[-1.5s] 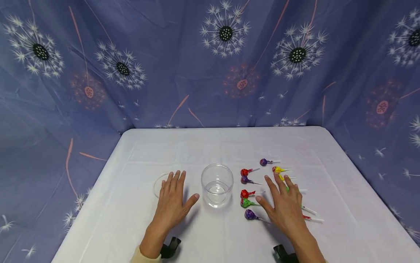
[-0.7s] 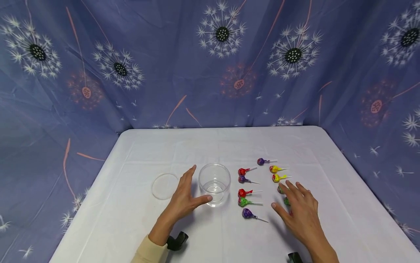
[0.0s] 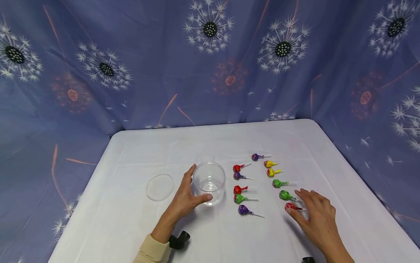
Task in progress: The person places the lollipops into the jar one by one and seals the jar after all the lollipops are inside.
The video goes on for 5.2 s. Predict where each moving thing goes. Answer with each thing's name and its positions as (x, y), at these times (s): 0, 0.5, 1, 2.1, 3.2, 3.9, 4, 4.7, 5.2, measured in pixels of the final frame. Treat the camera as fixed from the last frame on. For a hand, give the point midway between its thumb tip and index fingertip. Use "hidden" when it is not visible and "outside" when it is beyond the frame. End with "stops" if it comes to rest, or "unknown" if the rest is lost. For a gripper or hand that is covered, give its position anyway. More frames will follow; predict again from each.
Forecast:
red lollipop: (292, 207) (292, 207) (292, 207) (292, 209) (239, 177) (206, 173) (203, 174) (198, 184) hidden
right hand: (296, 203) (307, 211) (312, 213) (313, 215) (260, 173) (219, 169) (215, 170) (205, 179) (204, 179)

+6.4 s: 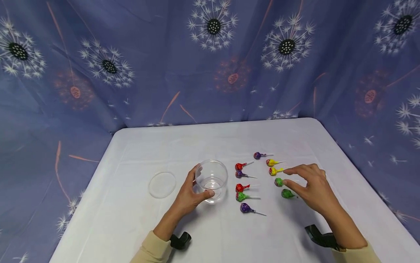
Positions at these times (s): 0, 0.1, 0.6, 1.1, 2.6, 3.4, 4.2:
green lollipop: (289, 194) (289, 194) (289, 194) (290, 195) (248, 172) (209, 173) (210, 182)
right hand: (289, 179) (294, 183) (303, 194) (301, 199) (262, 171) (219, 170) (213, 176)

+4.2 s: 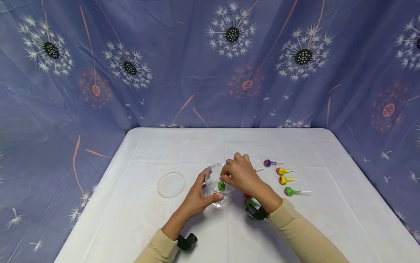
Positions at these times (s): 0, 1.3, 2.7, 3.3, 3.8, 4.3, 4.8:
green lollipop: (291, 191) (291, 191) (293, 191) (294, 190) (274, 173) (242, 168) (223, 175)
right hand: (225, 179) (294, 173) (308, 194) (308, 190) (288, 173) (256, 165) (232, 171)

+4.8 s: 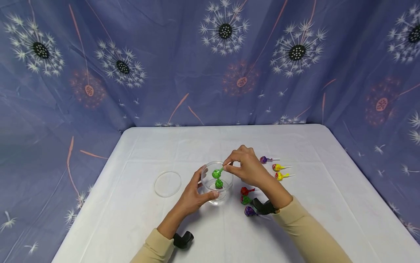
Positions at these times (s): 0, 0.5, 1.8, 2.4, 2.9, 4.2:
green lollipop: (218, 173) (210, 179) stops
right hand: (227, 169) (216, 174) (241, 161) (271, 164) (291, 169) (295, 177)

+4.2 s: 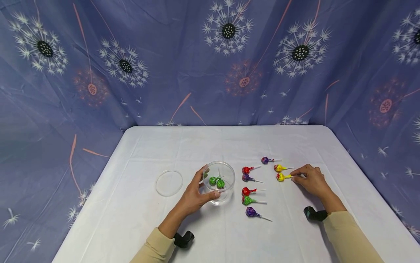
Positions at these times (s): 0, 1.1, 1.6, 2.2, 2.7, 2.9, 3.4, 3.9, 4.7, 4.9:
yellow lollipop: (283, 177) (280, 172) (256, 164) (221, 173) (215, 179) (213, 187) stops
right hand: (297, 177) (287, 163) (262, 154) (222, 166) (215, 174) (215, 174) (238, 162) (271, 155) (291, 165) (292, 167)

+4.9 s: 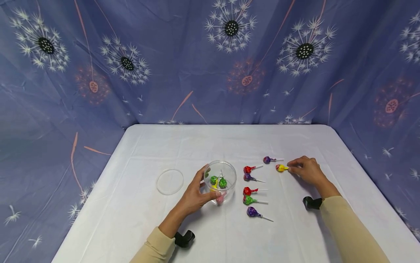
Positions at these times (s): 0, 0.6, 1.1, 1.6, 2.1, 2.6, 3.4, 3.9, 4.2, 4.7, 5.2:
yellow lollipop: (282, 168) (282, 169) (280, 167) (269, 162) (247, 159) (224, 170) (218, 188) stops
right hand: (294, 167) (294, 169) (293, 166) (281, 159) (258, 154) (229, 165) (220, 176) (255, 150) (266, 149) (278, 154) (280, 160)

